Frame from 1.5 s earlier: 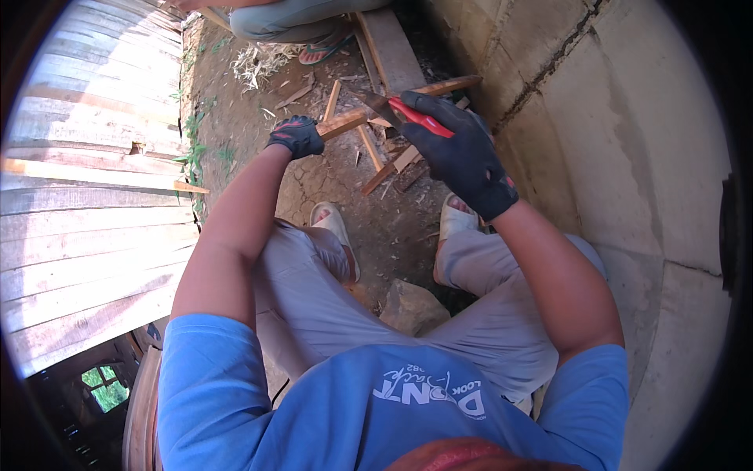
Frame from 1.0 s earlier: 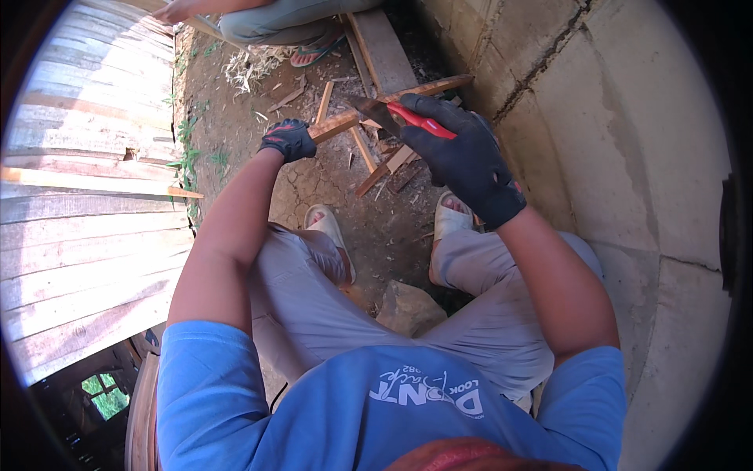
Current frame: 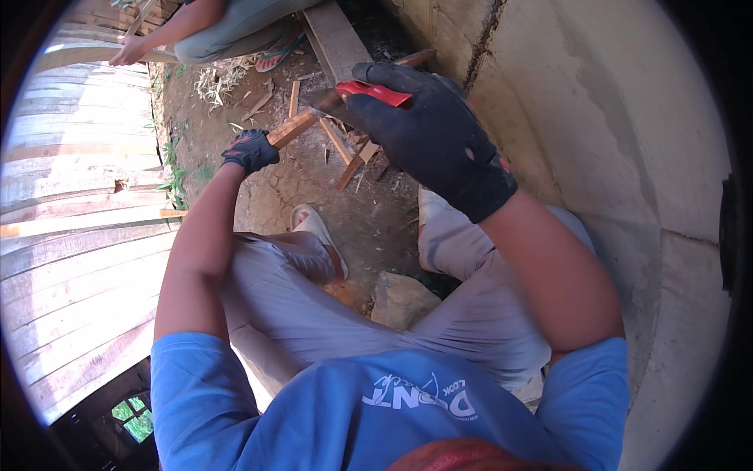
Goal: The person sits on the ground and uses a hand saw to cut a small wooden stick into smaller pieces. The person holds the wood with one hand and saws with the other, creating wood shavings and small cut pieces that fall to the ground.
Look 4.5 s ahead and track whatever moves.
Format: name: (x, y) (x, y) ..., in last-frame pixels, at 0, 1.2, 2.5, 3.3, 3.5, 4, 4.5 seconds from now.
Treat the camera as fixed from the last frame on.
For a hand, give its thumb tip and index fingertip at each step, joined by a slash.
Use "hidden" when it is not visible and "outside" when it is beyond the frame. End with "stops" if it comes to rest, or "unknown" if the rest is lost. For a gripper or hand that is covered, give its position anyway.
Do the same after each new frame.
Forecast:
red-handled hand saw: (346, 99) (328, 100) (313, 99) (308, 106) (297, 102) (314, 102) (300, 109)
left hand: (276, 158)/(267, 150) (276, 161)/(272, 146) (279, 157)/(277, 141) (278, 154)/(275, 144) (278, 152)/(276, 144) (284, 149)/(280, 140) (279, 156)/(276, 146)
right hand: (360, 114)/(350, 81) (333, 95)/(338, 80) (322, 97)/(335, 88) (333, 114)/(326, 94) (319, 108)/(321, 93) (328, 101)/(336, 89) (323, 120)/(328, 102)

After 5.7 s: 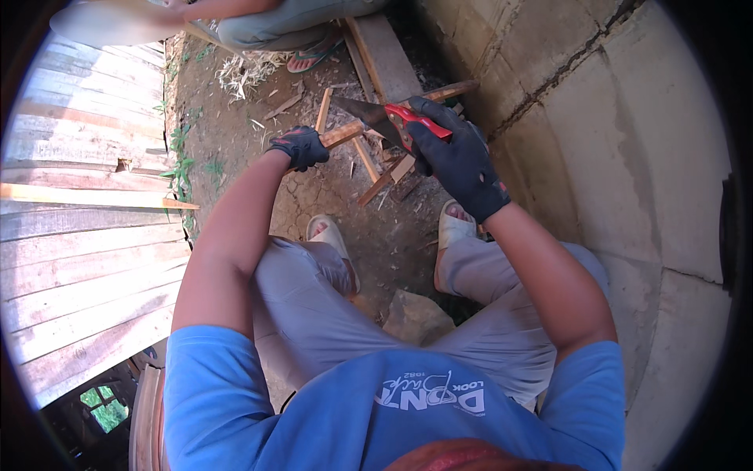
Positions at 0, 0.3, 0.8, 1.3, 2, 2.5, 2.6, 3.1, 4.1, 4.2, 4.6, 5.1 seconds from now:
red-handled hand saw: (393, 118) (402, 108) (393, 114) (396, 111) (392, 119) (391, 118) (392, 118) (394, 120) (381, 127) (381, 126) (384, 123) (374, 140)
left hand: (325, 155)/(314, 154) (317, 137)/(308, 129) (320, 143)/(312, 131) (320, 143)/(315, 130) (323, 142)/(317, 131) (325, 143)/(316, 132) (326, 143)/(317, 133) (326, 143)/(318, 131) (322, 140)/(318, 126) (322, 141)/(317, 127) (324, 146)/(316, 133) (325, 153)/(316, 139)
right hand: (410, 131)/(411, 115) (421, 115)/(420, 102) (408, 133)/(407, 110) (407, 135)/(407, 110) (408, 141)/(407, 116) (406, 143)/(406, 119) (406, 144)/(406, 120) (412, 141)/(410, 119) (393, 160)/(395, 130) (393, 159)/(394, 130) (399, 152)/(398, 124) (390, 173)/(386, 141)

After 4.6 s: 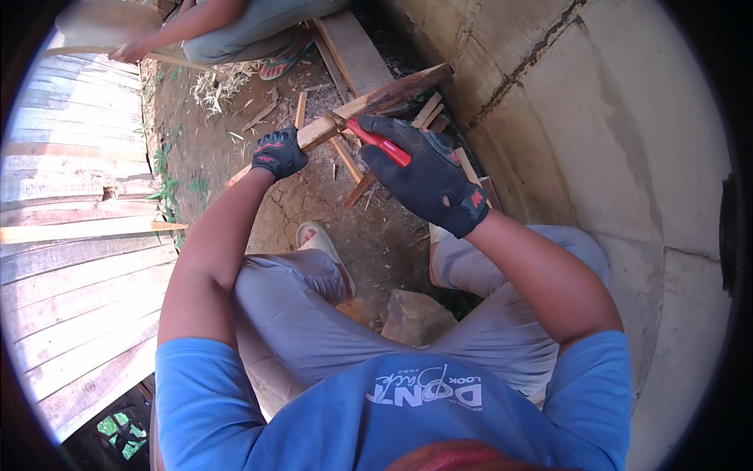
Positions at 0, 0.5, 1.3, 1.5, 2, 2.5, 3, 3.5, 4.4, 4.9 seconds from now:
red-handled hand saw: (352, 125) (344, 144) (348, 133) (348, 134) (367, 134) (372, 129) (326, 99) (320, 98) (368, 147) (390, 164)
right hand: (371, 154)/(368, 124) (364, 177)/(357, 143) (367, 165)/(364, 133) (369, 164)/(366, 135) (388, 156)/(388, 130) (395, 136)/(395, 121) (335, 98)/(337, 86) (328, 91)/(330, 84) (394, 161)/(390, 141) (416, 171)/(408, 153)

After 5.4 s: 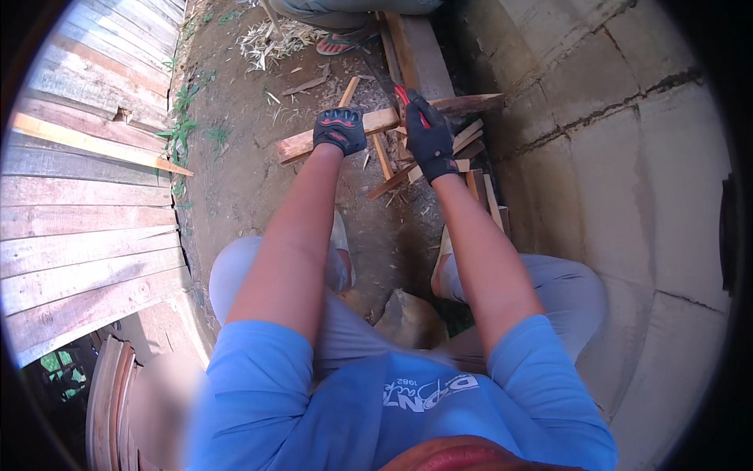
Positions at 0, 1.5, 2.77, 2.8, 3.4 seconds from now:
red-handled hand saw: (400, 94) (413, 116) (397, 91) (395, 88) (478, 211)
right hand: (413, 106)/(414, 95) (428, 133)/(427, 118) (402, 90)/(405, 84) (402, 91)/(405, 84) (508, 242)/(508, 214)

